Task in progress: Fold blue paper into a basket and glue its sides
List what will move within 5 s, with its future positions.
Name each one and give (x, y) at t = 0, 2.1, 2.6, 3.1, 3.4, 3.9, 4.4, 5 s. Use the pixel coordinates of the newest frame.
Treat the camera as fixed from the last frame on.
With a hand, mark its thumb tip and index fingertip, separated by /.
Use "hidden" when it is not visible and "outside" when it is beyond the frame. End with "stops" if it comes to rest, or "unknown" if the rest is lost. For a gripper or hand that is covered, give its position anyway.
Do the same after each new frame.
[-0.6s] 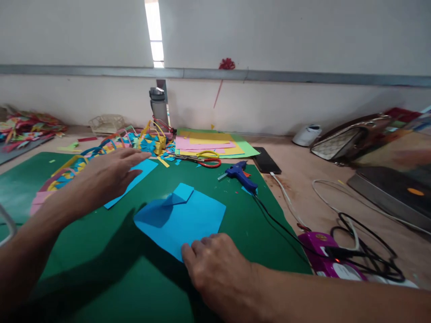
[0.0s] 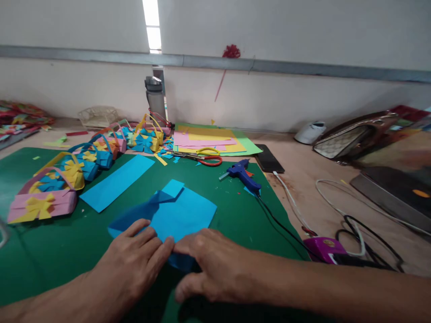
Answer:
large creased blue paper sheet: (172, 224) (152, 238) (147, 237) (155, 226) (149, 237) (149, 235) (149, 234) (150, 229)
left hand: (163, 247)/(172, 244) (128, 284)/(133, 287) (130, 268)/(126, 291) (155, 280)/(169, 258) (181, 278)/(186, 254) (195, 286)/(187, 241) (198, 282)/(191, 234) (196, 273)/(185, 238)
right hand: (177, 289)/(173, 257) (202, 228)/(188, 236) (198, 221)/(196, 227) (195, 218)/(200, 218) (193, 219)/(197, 218) (204, 219)/(202, 214) (201, 217)/(201, 204) (195, 201)/(202, 201)

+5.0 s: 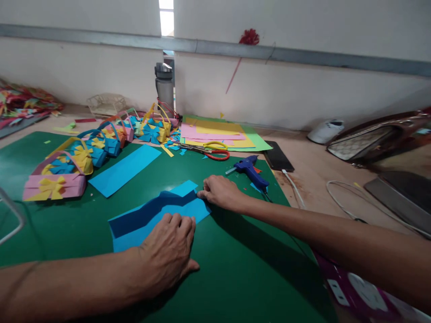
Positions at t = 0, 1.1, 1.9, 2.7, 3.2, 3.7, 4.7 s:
large creased blue paper sheet: (156, 218) (196, 258) (196, 249) (195, 250) (194, 245) (189, 242) (194, 238)
left hand: (199, 262)/(190, 229) (166, 232)/(170, 229) (175, 216)/(178, 216) (176, 220)/(176, 223) (177, 205)/(182, 210) (181, 205)/(186, 212) (178, 207)/(184, 215)
right hand: (201, 194)/(208, 195) (207, 207)/(209, 206) (200, 204)/(204, 203) (197, 219)/(196, 225) (198, 226)/(197, 226) (207, 239)/(196, 241) (194, 214)/(195, 218)

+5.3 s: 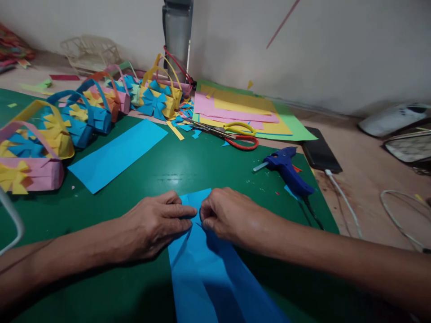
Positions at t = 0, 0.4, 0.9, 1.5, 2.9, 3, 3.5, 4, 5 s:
large creased blue paper sheet: (210, 265) (210, 265) (210, 264) (210, 262) (212, 268) (212, 268) (212, 268) (214, 268) (220, 274)
left hand: (186, 232)/(188, 234) (183, 237)/(188, 236) (185, 236)/(190, 235) (186, 232)/(191, 232) (199, 231)/(203, 229) (199, 233)/(200, 232) (203, 233)/(200, 232) (210, 227)/(201, 231) (209, 224)/(202, 225)
right hand: (216, 223)/(212, 232) (219, 224)/(214, 233) (220, 223)/(216, 229) (210, 222)/(214, 228) (231, 229)/(222, 232) (232, 229)/(226, 233) (229, 231)/(228, 232) (230, 232)/(228, 231) (229, 225)/(227, 228)

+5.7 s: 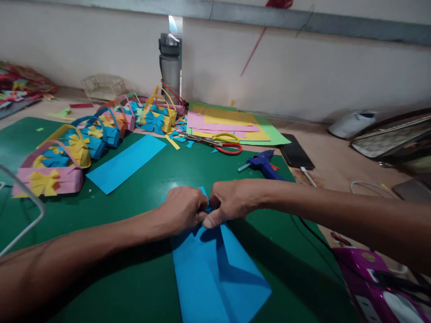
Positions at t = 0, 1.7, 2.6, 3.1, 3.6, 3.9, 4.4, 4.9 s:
large creased blue paper sheet: (212, 260) (212, 246) (212, 244) (215, 250) (209, 251) (205, 250) stops
left hand: (199, 213)/(198, 216) (190, 206)/(195, 203) (191, 197)/(196, 201) (191, 202)/(199, 206) (179, 206)/(197, 204) (173, 210)/(192, 206) (177, 215)/(188, 219) (175, 215)/(191, 216)
right hand: (209, 227)/(223, 222) (217, 213)/(203, 205) (216, 227)/(209, 208) (215, 222)/(210, 207) (211, 223)/(216, 226) (205, 220)/(206, 221) (203, 217)/(203, 219) (203, 215)/(202, 218)

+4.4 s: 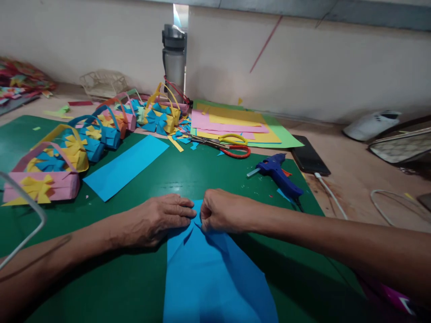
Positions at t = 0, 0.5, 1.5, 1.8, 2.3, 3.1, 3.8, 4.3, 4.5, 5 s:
large creased blue paper sheet: (210, 267) (210, 266) (210, 264) (209, 264) (210, 268) (212, 274) (209, 279) (210, 277) (210, 273) (202, 265)
left hand: (180, 227)/(192, 232) (178, 227)/(195, 228) (179, 228)/(193, 233) (181, 229)/(192, 234) (184, 234)/(197, 232) (182, 232)/(195, 234) (186, 229)/(198, 228) (181, 223)/(196, 228) (179, 226)/(189, 231) (174, 237)/(178, 239)
right hand: (209, 230)/(208, 232) (208, 228)/(207, 229) (209, 226)/(207, 227) (210, 225)/(208, 227) (205, 226)/(207, 224) (211, 238)/(203, 220) (215, 243)/(221, 244) unknown

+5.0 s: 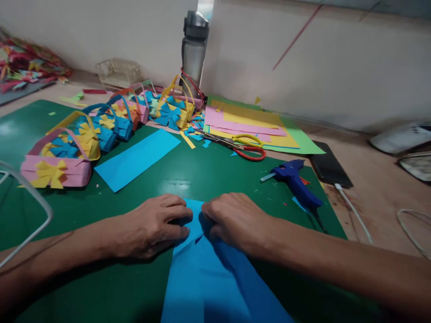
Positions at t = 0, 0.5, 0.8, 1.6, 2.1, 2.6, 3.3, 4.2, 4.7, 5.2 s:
large creased blue paper sheet: (210, 269) (209, 271) (210, 275) (215, 274) (215, 284) (211, 289) (215, 283) (214, 286) (212, 283) (209, 281)
left hand: (183, 237)/(186, 238) (182, 234)/(183, 235) (181, 235)/(199, 237) (181, 227)/(189, 238) (181, 226)/(189, 237) (179, 219)/(184, 232) (180, 223)/(189, 235) (201, 224)/(197, 229) (198, 216)/(207, 230) (196, 214)/(206, 230)
right hand: (215, 229)/(215, 227) (204, 238)/(206, 235) (202, 230)/(200, 228) (217, 223)/(211, 227) (202, 238)/(205, 224) (188, 248)/(199, 225) (206, 226)/(204, 219) (224, 237)/(218, 243) (224, 233)/(215, 237) (218, 236)/(213, 232)

